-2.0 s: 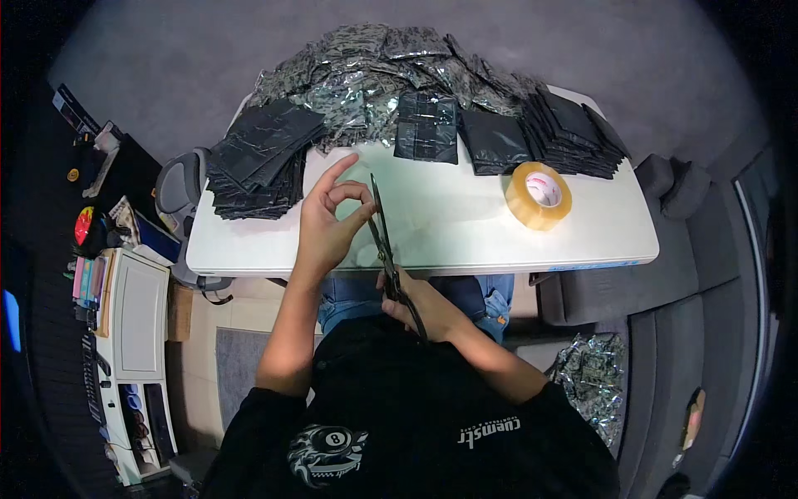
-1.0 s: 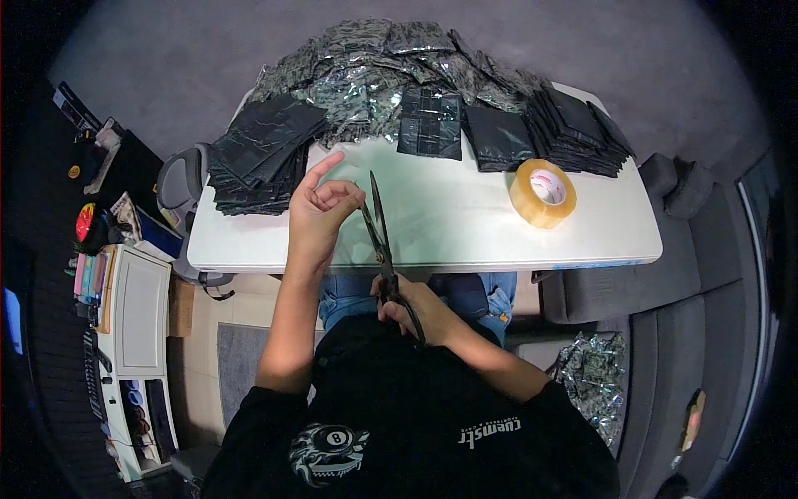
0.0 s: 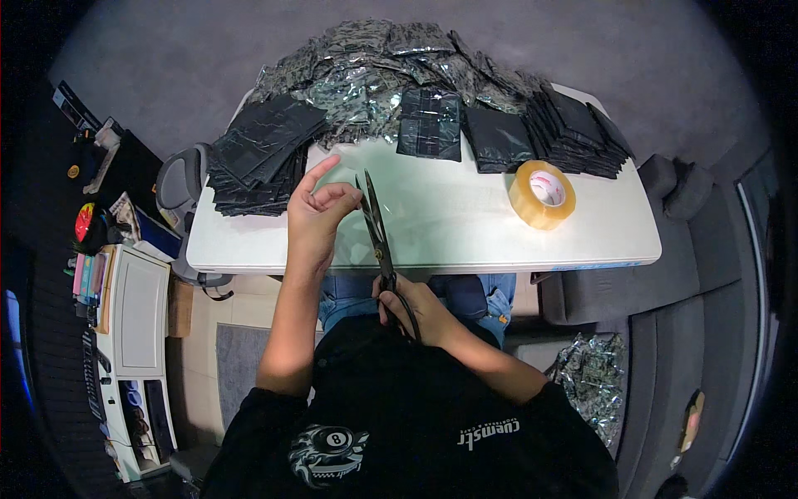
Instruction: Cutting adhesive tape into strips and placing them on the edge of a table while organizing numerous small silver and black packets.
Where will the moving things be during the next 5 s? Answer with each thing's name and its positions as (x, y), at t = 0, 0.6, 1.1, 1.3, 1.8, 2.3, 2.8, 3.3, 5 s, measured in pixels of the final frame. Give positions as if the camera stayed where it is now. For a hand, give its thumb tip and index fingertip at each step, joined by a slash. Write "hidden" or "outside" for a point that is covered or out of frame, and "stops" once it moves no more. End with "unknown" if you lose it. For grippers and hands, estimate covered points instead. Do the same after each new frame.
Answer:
clear tape strip: hidden hidden hidden (331, 166) (357, 159) (361, 160) (358, 147) (350, 158) (347, 169)
clear tape strip: (337, 157) (335, 159) (317, 151) (300, 141) (327, 132) (322, 130) (320, 118) (324, 131) (323, 143)
left hand: (357, 196)/(337, 161) (356, 192)/(339, 162) (343, 195)/(320, 158) (329, 186)/(298, 145) (363, 194)/(326, 135) (366, 195)/(322, 132) (363, 200)/(317, 123) (361, 194)/(323, 134) (361, 196)/(319, 146)
right hand: (380, 292)/(376, 291) (380, 287)/(380, 296) (381, 280)/(382, 291) (381, 283)/(382, 292) (381, 290)/(384, 294) (382, 302)/(379, 293) (379, 304)/(385, 296) (379, 311)/(386, 298) (382, 290)/(383, 296)

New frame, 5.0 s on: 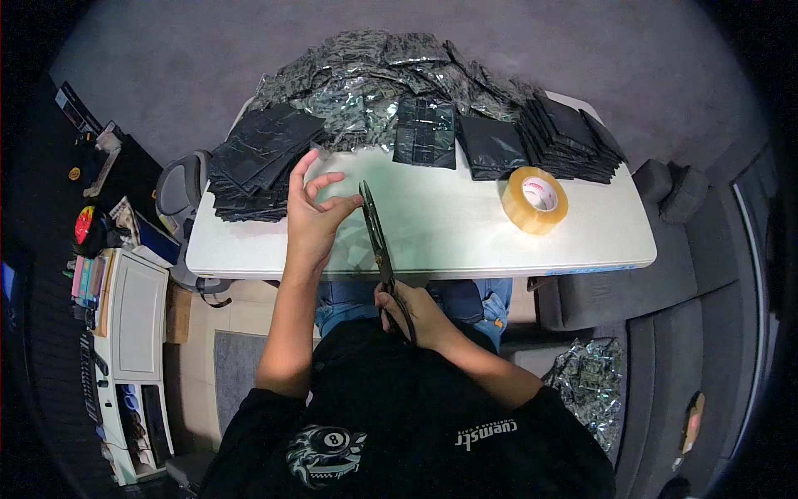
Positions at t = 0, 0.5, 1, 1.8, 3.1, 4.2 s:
clear tape strip: hidden hidden (361, 177) (376, 189) (378, 194) (368, 171)
clear tape strip: (344, 176) (332, 165) (339, 140) (366, 139) (374, 143) (361, 138)
clear tape strip: (320, 151) (307, 141) (320, 131) (352, 126) (365, 136) (356, 124)
left hand: (357, 203)/(317, 154) (345, 198)/(297, 145) (363, 206)/(317, 133) (374, 210)/(349, 125) (378, 222)/(367, 138) (367, 199)/(357, 126)
right hand: (378, 294)/(379, 301) (380, 290)/(382, 302) (380, 302)/(382, 304) (377, 314)/(384, 304) (374, 316)/(382, 302) (377, 309)/(382, 303)

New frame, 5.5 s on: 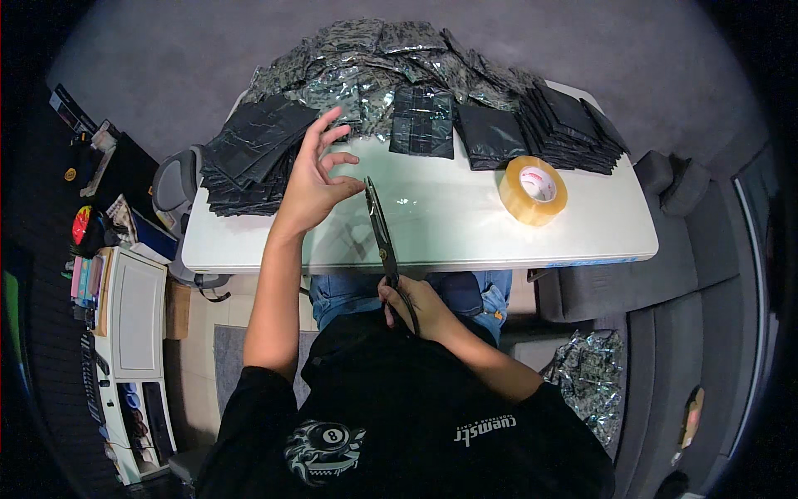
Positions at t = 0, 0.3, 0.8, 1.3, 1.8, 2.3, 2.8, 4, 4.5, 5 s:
black scissors: (388, 258) (389, 255) (397, 231) (413, 205) stops
clear tape strip: (372, 190) (366, 186) (333, 180) (348, 186) (424, 193) (545, 224) (596, 251) (631, 265) (634, 247) (632, 248)
clear tape strip: (359, 160) (357, 156) (323, 147) (341, 155) (419, 152) (564, 184) (639, 220) hidden (659, 235) (656, 241)
clear tape strip: (349, 127) (347, 125) (303, 114) (320, 125) (400, 115) (564, 145) (647, 189) hidden (669, 213) (663, 226)
clear tape strip: (339, 110) (335, 108) (277, 106) (298, 117) (369, 110) (546, 128) (642, 174) (681, 207) (671, 206) (667, 215)
left hand: (362, 189)/(340, 111) (362, 186)/(337, 110) (329, 179)/(278, 106) (343, 187)/(292, 122) (418, 190)/(362, 107) (554, 215)/(537, 119) (626, 244)/(639, 168) (656, 234)/(683, 206) (649, 242)/(670, 204) (645, 250)/(667, 212)
right hand: (381, 288)/(382, 297) (382, 284)/(386, 299) (387, 271)/(405, 269) (434, 231)/(453, 211) (456, 227)/(458, 210) (532, 230)/(534, 226) (597, 258)/(602, 253) (637, 269)/(633, 266) (636, 255)/(631, 254) (631, 253)/(626, 256)

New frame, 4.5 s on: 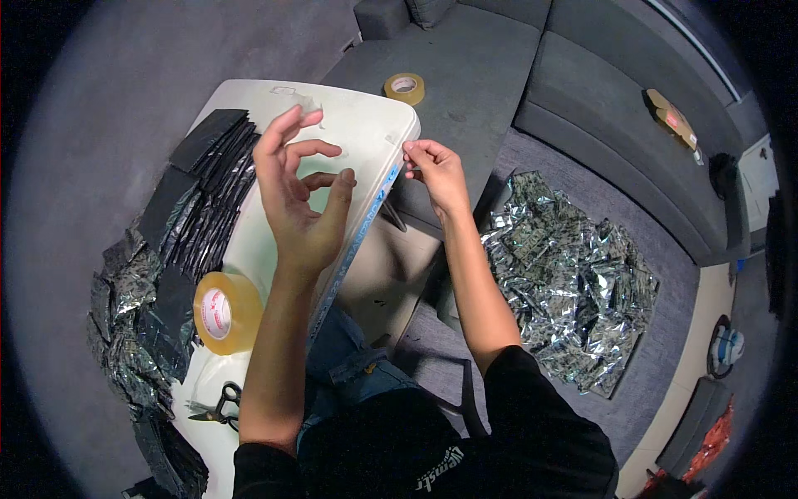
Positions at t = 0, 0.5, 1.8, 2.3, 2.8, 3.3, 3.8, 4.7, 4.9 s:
clear tape strip: (342, 151) (353, 159) (385, 210) (394, 198) (374, 212) (381, 211) (390, 219) (390, 231) (397, 222)
clear tape strip: (313, 112) (335, 130) (317, 155) (329, 159) (327, 162) (330, 159) (324, 158) (348, 172) (354, 173)
clear tape strip: (301, 102) (318, 114) (299, 140) (310, 140) (308, 157) (312, 153) (304, 153) (323, 154) (328, 154)
left hand: (348, 173)/(292, 108) (360, 184)/(308, 117) (343, 204)/(291, 142) (344, 203)/(301, 143) (367, 209)/(306, 159) (356, 214)/(303, 156) (343, 211)/(300, 156) (348, 211)/(315, 154) (354, 211)/(319, 154)
right hand: (407, 144)/(402, 150) (404, 145)/(406, 153) (395, 222)/(397, 220) (391, 202)/(403, 200) (380, 216)/(395, 222) (384, 216)/(396, 223) (401, 217)/(406, 219) (395, 235)/(398, 235) (399, 233)/(398, 232)

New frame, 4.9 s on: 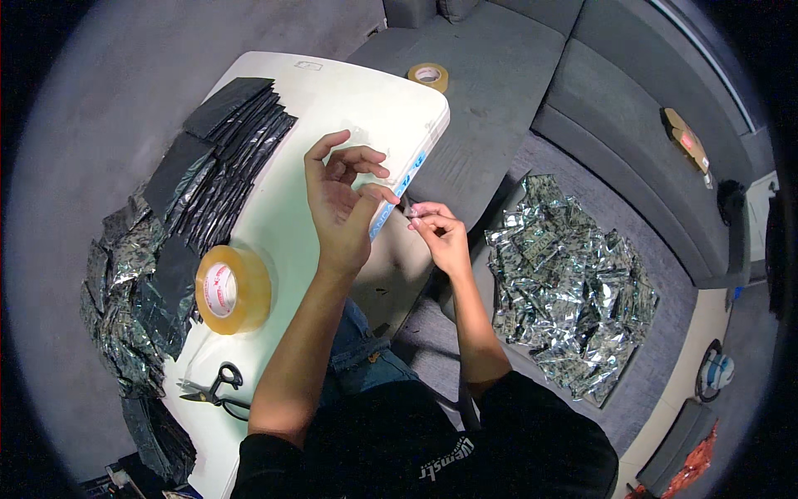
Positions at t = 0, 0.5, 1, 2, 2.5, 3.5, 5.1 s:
clear tape strip: (411, 211) (424, 198) (398, 206) (391, 206) (401, 203) (391, 175) (422, 149)
clear tape strip: (382, 155) (382, 154) (375, 157) (374, 163) (376, 163) (371, 127) (388, 125)
clear tape strip: (357, 132) (356, 132) (347, 135) (346, 136) (349, 136) (332, 113) (350, 110)
left hand: (377, 194)/(348, 131) (384, 193)/(347, 129) (378, 192)/(340, 131) (378, 192)/(340, 132) (381, 192)/(341, 132) (378, 183)/(328, 115) (375, 178)/(344, 106)
right hand: (413, 222)/(411, 221) (428, 209)/(432, 182) (399, 207)/(398, 202) (392, 206)/(388, 196) (404, 207)/(420, 203) (403, 182)/(402, 173) (426, 151)/(446, 162)

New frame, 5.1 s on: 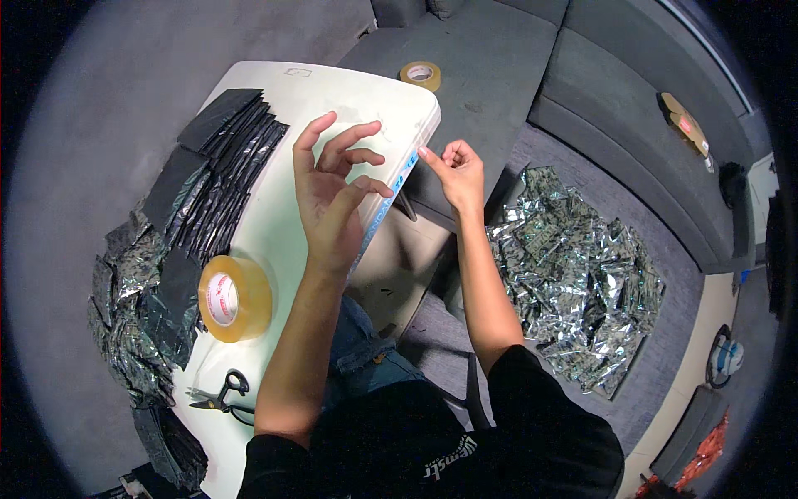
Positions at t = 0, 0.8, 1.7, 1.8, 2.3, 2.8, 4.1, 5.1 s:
clear tape strip: (378, 127) (405, 179) (417, 162) (416, 158) hidden hidden hidden hidden
clear tape strip: (339, 115) (361, 134) (368, 135) (371, 146) (432, 150) (405, 180) (237, 362) hidden
left hand: (367, 181)/(333, 111) (371, 184)/(346, 129) (362, 189)/(354, 134) (359, 192)/(359, 140) (375, 184)/(367, 136) (366, 191)/(358, 153) (196, 407)/(210, 414) (216, 407)/(211, 396)
right hand: (422, 150)/(443, 160) (419, 173)/(415, 172) (420, 159)/(437, 169) (422, 160)/(433, 167) (441, 156)/(438, 153) (408, 175)/(405, 174) (242, 360)/(245, 354) (197, 375)/(191, 375)

